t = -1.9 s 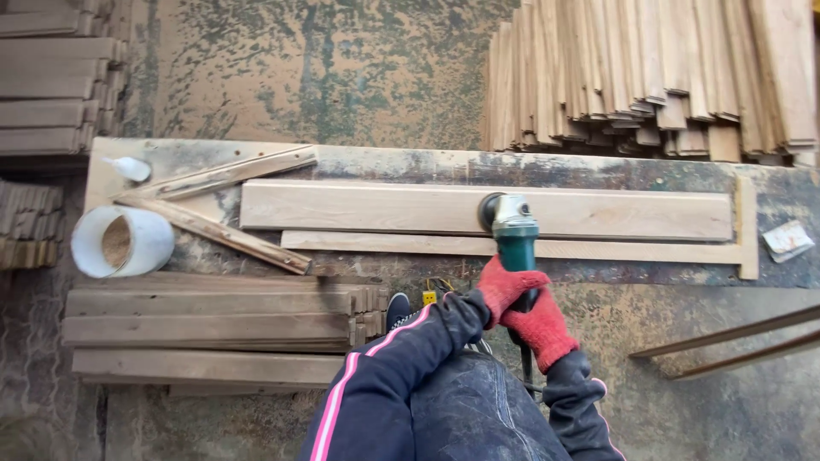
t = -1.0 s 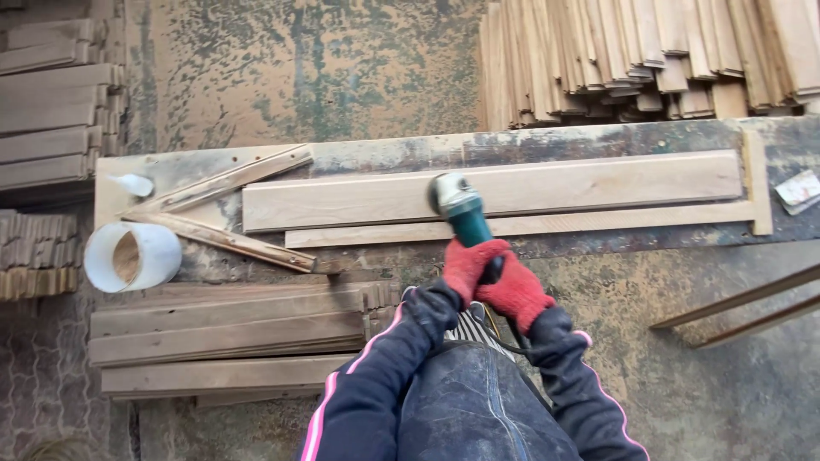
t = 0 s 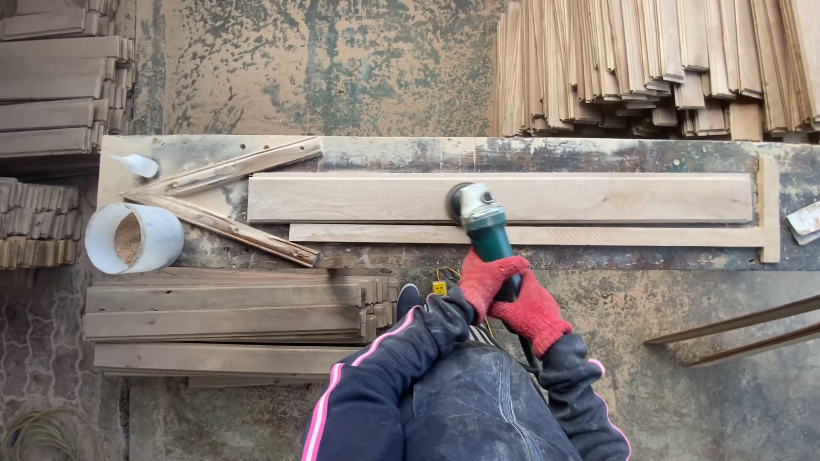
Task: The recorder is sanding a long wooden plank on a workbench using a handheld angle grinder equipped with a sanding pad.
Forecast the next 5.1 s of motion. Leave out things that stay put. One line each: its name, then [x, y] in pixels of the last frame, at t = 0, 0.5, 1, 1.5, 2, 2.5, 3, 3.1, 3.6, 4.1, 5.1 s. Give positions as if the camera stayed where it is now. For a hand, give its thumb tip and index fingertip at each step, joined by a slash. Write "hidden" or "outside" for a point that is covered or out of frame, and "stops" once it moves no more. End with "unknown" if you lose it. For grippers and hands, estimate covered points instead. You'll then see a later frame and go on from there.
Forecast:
teal angle grinder with sanding pad: [488, 237] [559, 239] [412, 225] [524, 226] [454, 220] [316, 221] [437, 208] [489, 208] [552, 223] [399, 221] [447, 233]
left hand: [531, 265]/[502, 250] [590, 277]/[561, 258] [454, 236]/[431, 236] [559, 255]/[533, 240] [489, 239]/[467, 231] [350, 222]/[341, 226] [465, 228]/[450, 220] [517, 237]/[497, 223] [580, 256]/[554, 240] [434, 235]/[417, 231] [486, 248]/[460, 242]
right hand: [483, 310]/[512, 282] [527, 304]/[558, 292] [430, 293]/[450, 258] [505, 299]/[535, 272] [451, 293]/[480, 260] [340, 281]/[359, 245] [429, 287]/[454, 255] [470, 279]/[493, 263] [514, 286]/[540, 277] [403, 293]/[423, 253] [448, 306]/[469, 269]

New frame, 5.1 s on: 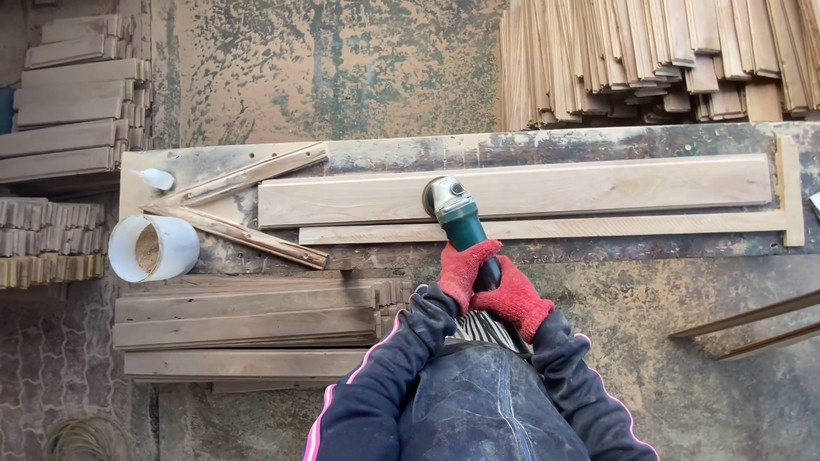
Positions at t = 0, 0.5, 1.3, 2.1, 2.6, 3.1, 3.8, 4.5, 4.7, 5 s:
teal angle grinder with sanding pad: [464, 229] [586, 232] [560, 232] [470, 231] [540, 222] [503, 219] [307, 216] [415, 210] [512, 219] [553, 226]
left hand: [503, 243]/[477, 238] [619, 264]/[588, 249] [594, 263]/[568, 247] [513, 247]/[487, 239] [578, 248]/[554, 234] [524, 246]/[514, 240] [328, 217]/[322, 220] [440, 225]/[428, 221] [540, 246]/[518, 232] [581, 257]/[554, 243]
right hand: [467, 302]/[487, 265] [557, 300]/[579, 289] [535, 301]/[558, 287] [469, 306]/[489, 270] [524, 293]/[546, 271] [500, 291]/[511, 273] [330, 284]/[348, 246] [424, 290]/[444, 259] [500, 297]/[522, 276] [526, 298]/[550, 286]

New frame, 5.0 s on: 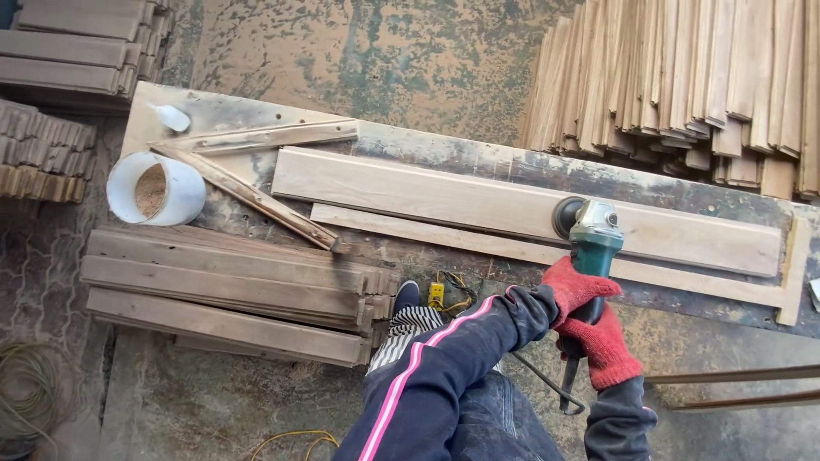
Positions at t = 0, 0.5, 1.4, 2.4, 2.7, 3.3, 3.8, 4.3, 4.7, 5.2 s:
teal angle grinder with sanding pad: [592, 256] [435, 220] [397, 202] [478, 230] [583, 257] [733, 292] [650, 269] [685, 279] [718, 275] [701, 277]
left hand: [620, 293]/[589, 273] [463, 243]/[445, 234] [428, 215]/[414, 214] [512, 249]/[482, 241] [614, 292]/[589, 272] [783, 335]/[740, 310] [690, 289]/[652, 277] [746, 317]/[704, 293] [777, 317]/[726, 294] [767, 315]/[716, 297]
right hand: [549, 322]/[572, 314] [429, 303]/[452, 274] [398, 281]/[423, 248] [473, 303]/[492, 269] [553, 323]/[573, 298] [682, 349]/[693, 336] [647, 342]/[649, 306] [654, 349]/[662, 321] [674, 336]/[683, 315] [668, 344]/[674, 316]

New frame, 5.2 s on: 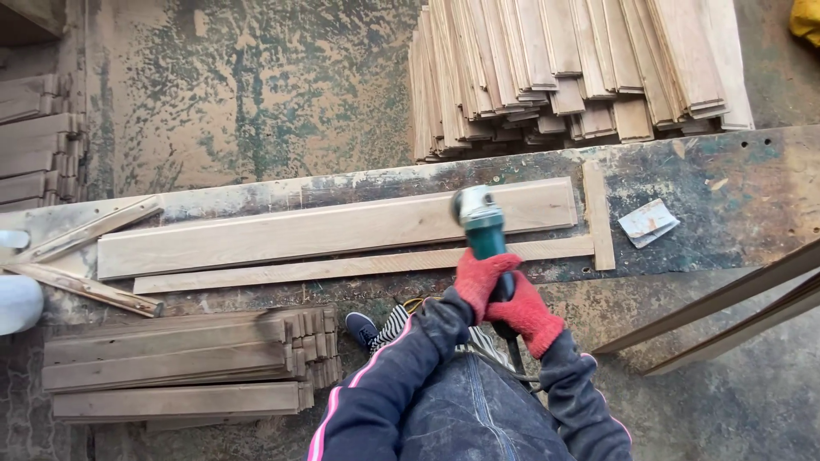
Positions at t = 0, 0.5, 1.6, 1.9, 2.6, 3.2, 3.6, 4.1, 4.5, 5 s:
teal angle grinder with sanding pad: [486, 238] [520, 236] [492, 231] [583, 234] [481, 229] [408, 241] [517, 237] [512, 231] [416, 239] [509, 231]
left hand: [528, 261]/[499, 254] [563, 262]/[532, 249] [529, 247]/[503, 242] [622, 260]/[589, 248] [510, 246]/[487, 238] [441, 250]/[422, 244] [546, 262]/[520, 248] [547, 256]/[519, 242] [457, 246]/[432, 246] [544, 249]/[514, 237]
right hand: [478, 313]/[495, 281] [505, 311]/[523, 284] [491, 305]/[504, 275] [557, 303]/[574, 287] [477, 301]/[493, 278] [414, 315]/[432, 286] [502, 312]/[521, 295] [498, 306]/[519, 286] [430, 309]/[442, 277] [510, 307]/[524, 283]

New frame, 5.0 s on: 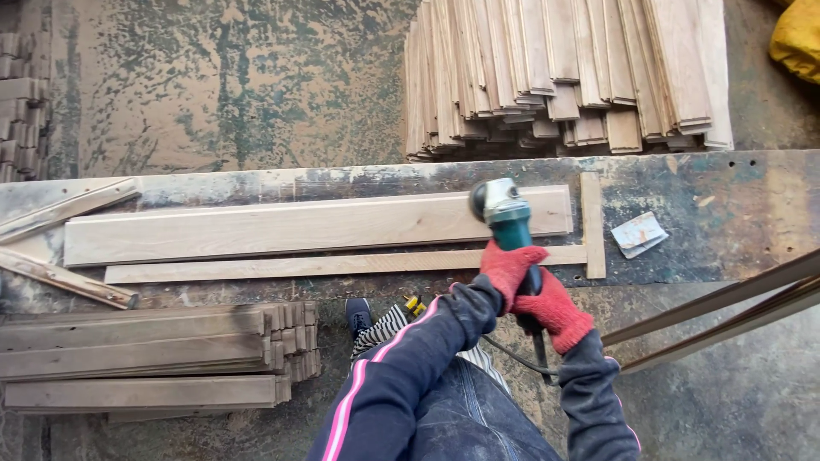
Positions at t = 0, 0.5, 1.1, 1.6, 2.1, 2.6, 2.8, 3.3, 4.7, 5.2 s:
teal angle grinder with sanding pad: [510, 232] [539, 234] [574, 233] [500, 239] [486, 236] [584, 228] [554, 223] [381, 231] [384, 247] [353, 257]
left hand: [546, 252]/[515, 238] [579, 260]/[546, 245] [613, 261]/[577, 246] [543, 263]/[512, 252] [525, 256]/[500, 246] [615, 258]/[582, 244] [588, 254]/[559, 241] [414, 240]/[398, 238] [403, 273]/[392, 257] [381, 262]/[371, 257]
right hand: [507, 308]/[521, 284] [525, 307]/[540, 287] [549, 303]/[564, 291] [483, 315]/[501, 286] [483, 313]/[498, 281] [543, 293]/[565, 282] [526, 295]/[547, 279] [390, 304]/[407, 272] [359, 322]/[390, 302] [345, 334]/[372, 297]

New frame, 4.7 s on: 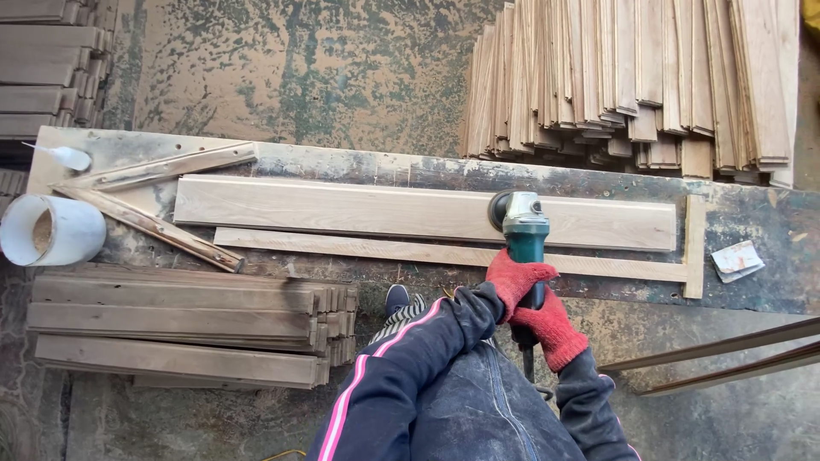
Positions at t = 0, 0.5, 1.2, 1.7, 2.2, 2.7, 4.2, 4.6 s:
teal angle grinder with sanding pad: [525, 246] [489, 252] [513, 251] [604, 257] [595, 264] [462, 247] [483, 252] [440, 249]
left hand: [556, 274]/[529, 256] [527, 260]/[504, 254] [549, 268]/[523, 258] [645, 286]/[612, 266] [638, 292]/[603, 272] [495, 258]/[472, 252] [514, 269]/[491, 255] [475, 260]/[453, 253]
right hand: [495, 317]/[516, 300] [482, 328]/[497, 294] [502, 323]/[513, 297] [576, 317]/[586, 305] [568, 329]/[578, 317] [461, 322]/[473, 296] [472, 321]/[485, 308] [442, 326]/[456, 298]

